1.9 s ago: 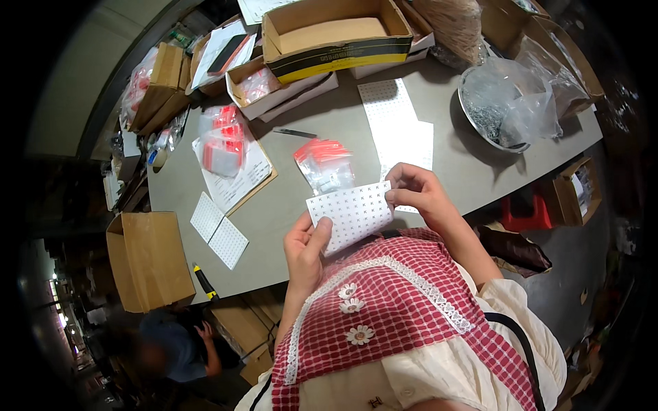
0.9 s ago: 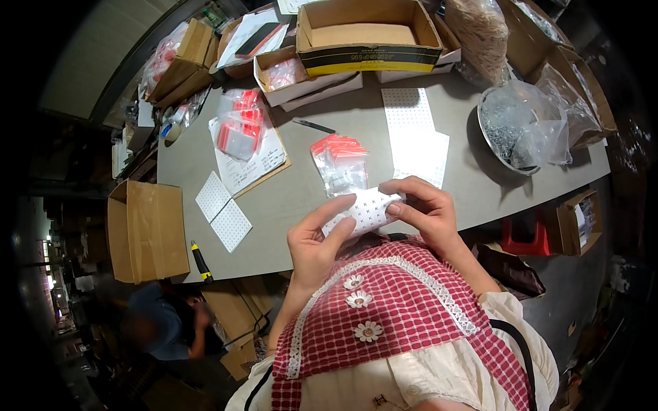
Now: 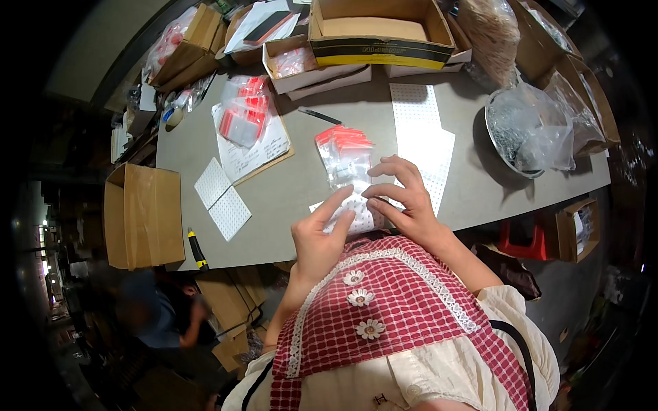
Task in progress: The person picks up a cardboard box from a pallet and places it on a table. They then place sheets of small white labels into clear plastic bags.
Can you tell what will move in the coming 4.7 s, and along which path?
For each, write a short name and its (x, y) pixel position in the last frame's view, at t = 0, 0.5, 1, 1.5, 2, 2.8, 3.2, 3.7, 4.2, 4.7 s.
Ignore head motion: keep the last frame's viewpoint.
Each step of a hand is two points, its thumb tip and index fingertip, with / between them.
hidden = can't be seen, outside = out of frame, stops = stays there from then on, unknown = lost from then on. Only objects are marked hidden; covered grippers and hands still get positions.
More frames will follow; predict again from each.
curled white label sheet: (352, 215) (334, 223) (319, 211) (322, 212) (323, 214) (322, 212) (321, 209) (330, 209) (320, 209) (325, 210)
small bag of metal parts: (351, 167) (351, 167) (351, 167) (351, 167) (351, 167) (352, 172) (354, 162) (392, 111) (376, 116) (376, 116)
left hand: (351, 215)/(348, 190) (331, 224)/(330, 203) (310, 214)/(309, 193) (319, 210)/(319, 192) (321, 217)/(323, 199) (313, 214)/(312, 195) (311, 211)/(307, 192) (318, 213)/(314, 194) (325, 213)/(316, 188) (323, 212)/(315, 188)
right hand: (374, 203)/(370, 191) (352, 207)/(351, 203) (366, 186)/(351, 166) (338, 206)/(340, 197) (345, 203)/(345, 198) (368, 197)/(356, 180) (364, 172)/(360, 149) (384, 111)/(390, 101) (339, 210)/(333, 196) (343, 203)/(342, 193)

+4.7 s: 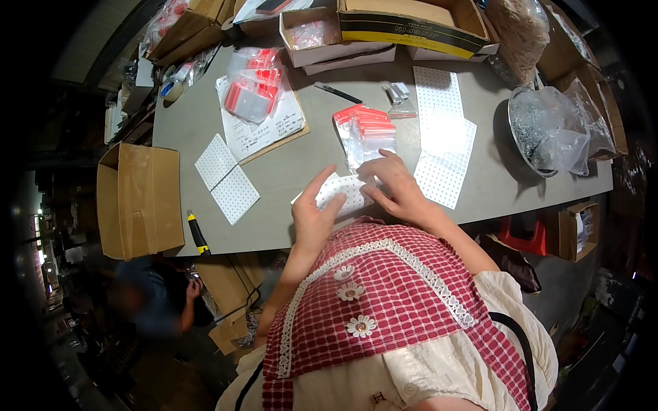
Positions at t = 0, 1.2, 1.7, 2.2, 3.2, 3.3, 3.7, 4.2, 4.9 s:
curled white label sheet: (344, 194) (345, 194) (368, 195) stops
clear zip bag: hidden (398, 164) (426, 134) (426, 134) (426, 134) (426, 134) (425, 134) (424, 132) (439, 80)
clear zip bag: hidden hidden hidden hidden (379, 152) (382, 151) (390, 150) (409, 145) (430, 104)
left hand: (341, 196)/(333, 170) (341, 198)/(332, 175) (369, 199)/(358, 172) (375, 201)/(369, 171) (368, 200)/(364, 177) (366, 199)/(361, 176) (364, 199)/(362, 177) (361, 197)/(356, 178) (362, 198)/(356, 179)
right hand: (365, 188)/(365, 177) (413, 185)/(411, 156) (402, 190)/(400, 177) (391, 196)/(394, 185) (391, 155)/(395, 148) (395, 153)/(400, 141) (411, 148)/(413, 132) (435, 130)/(430, 128) (447, 97)/(444, 92)

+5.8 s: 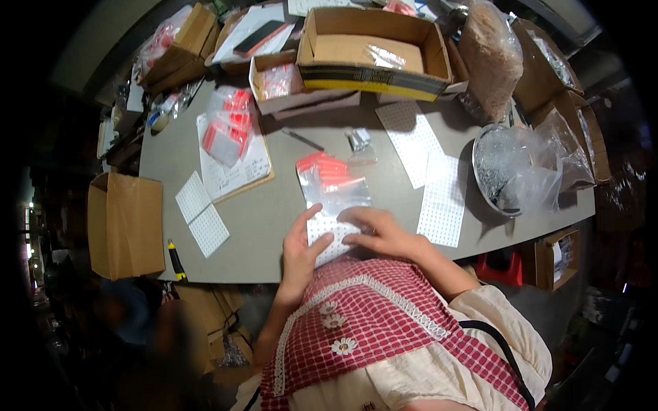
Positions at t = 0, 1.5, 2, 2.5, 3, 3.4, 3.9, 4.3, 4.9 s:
curled white label sheet: (332, 236) (334, 250) (333, 244) (339, 243) (339, 243) (341, 243) (342, 243) (335, 249) (340, 244)
clear zip bag: hidden (347, 202) (343, 198) (375, 194) (391, 183) (390, 180) (391, 180) (389, 155) (389, 155)
clear zip bag: hidden hidden hidden hidden hidden hidden hidden (362, 190) (370, 170)
left hand: (330, 236)/(320, 208) (322, 240)/(321, 235) (312, 233)/(313, 230) (320, 233)/(320, 226) (320, 236)/(321, 228) (321, 237)/(320, 226) (324, 236)/(323, 226) (327, 234)/(323, 235) (322, 232)/(320, 233)
right hand: (346, 242)/(341, 220) (353, 243)/(347, 234) (362, 196)/(366, 189) (395, 193)/(399, 187) (408, 179)/(407, 174) (399, 191)/(403, 179) (409, 196)/(408, 178) (345, 239)/(345, 227) (387, 154)/(388, 155)

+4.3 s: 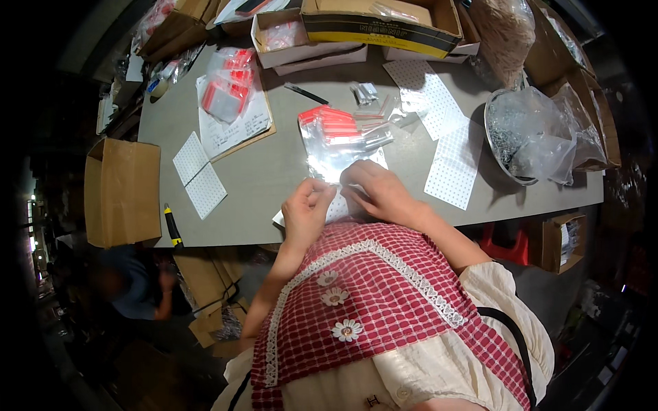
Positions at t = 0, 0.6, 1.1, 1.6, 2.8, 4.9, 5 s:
clear zip bag: (402, 112) (402, 112) (402, 112) (402, 112) (402, 112) (408, 76) (408, 75)
clear zip bag: (368, 141) (377, 124) (368, 135) (371, 138) (371, 143) (361, 142) (361, 142)
left hand: (329, 190)/(325, 191) (324, 189)/(322, 190) (330, 190)/(329, 189) (328, 192)/(327, 190) (320, 190)/(320, 188) stops
right hand: (348, 194)/(349, 181) (395, 109)/(395, 110) (387, 128)/(389, 129) (390, 139)/(398, 132) (386, 146)/(382, 130) (430, 95)/(429, 83) (430, 94)/(429, 83)

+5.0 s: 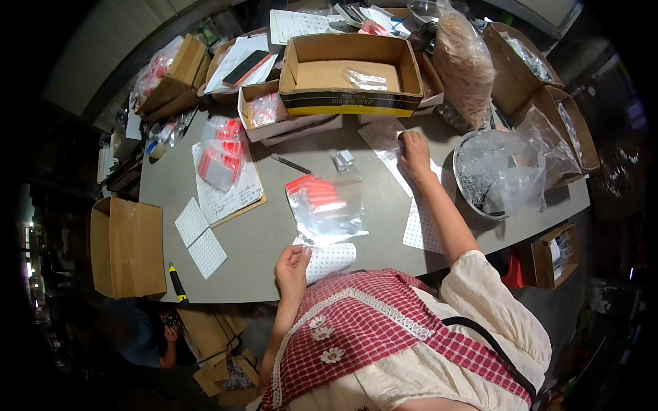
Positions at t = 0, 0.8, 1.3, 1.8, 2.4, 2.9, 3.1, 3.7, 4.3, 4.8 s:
curled white label sheet: (329, 259) (326, 255) (316, 265) (330, 261) (327, 259) (326, 260) (320, 259) (312, 259) (314, 258) (316, 255)
clear zip bag: (382, 135) (362, 79) hidden hidden hidden hidden hidden hidden hidden hidden
clear zip bag: (341, 202) (341, 202) (341, 202) (335, 219) (353, 198) (371, 99) (371, 68) (365, 78) stops
clear zip bag: hidden hidden hidden hidden hidden hidden hidden (356, 209) (356, 193) (356, 187)
left hand: (306, 250)/(306, 250) (301, 249)/(303, 248) (304, 247)/(308, 251) (305, 248)/(309, 250) (300, 247)/(305, 250) (299, 247)/(304, 251) (290, 247)/(297, 250) (281, 251)/(288, 252) (282, 250)/(289, 252) (286, 249)/(293, 252)
right hand: (405, 149)/(403, 139) (349, 159)/(341, 142) (319, 251)/(313, 240) (344, 215)/(345, 209) (365, 200)/(367, 191) (385, 99)/(386, 101) (394, 73)/(399, 76) (375, 217)/(376, 203) (375, 198)/(375, 191) (375, 181)/(372, 177)

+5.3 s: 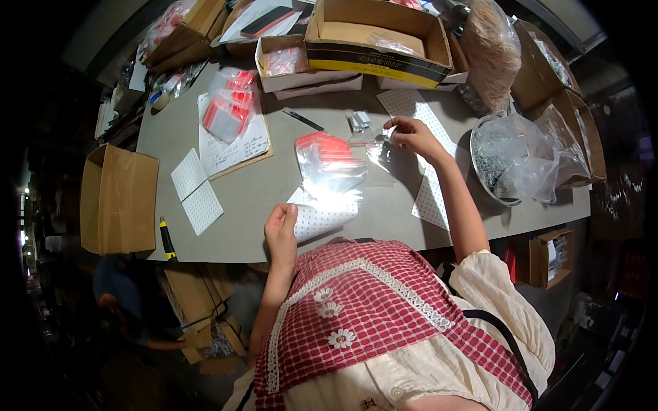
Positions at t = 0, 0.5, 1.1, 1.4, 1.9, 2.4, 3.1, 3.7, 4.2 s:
clear zip bag: (382, 144) (389, 130) (405, 52) (394, 45) stops
clear zip bag: (374, 167) (374, 167) (374, 167) (374, 167) (374, 167) (374, 167) (374, 167) (374, 167) (372, 133)
left hand: (291, 206)/(297, 211) (286, 208)/(293, 211) (287, 206)/(294, 207) (284, 208)/(292, 208) (314, 212)/(312, 195) (315, 210)/(308, 195) (318, 213)/(313, 202) (315, 213)/(311, 202) (311, 211)/(305, 201)
right hand: (395, 142)/(386, 132) (391, 137)/(401, 124) (424, 48)/(422, 49) (349, 186)/(343, 158) (351, 209)/(347, 194) (357, 205)/(353, 194) (356, 209)/(357, 201) (355, 209)/(356, 201) (383, 139)/(384, 135)

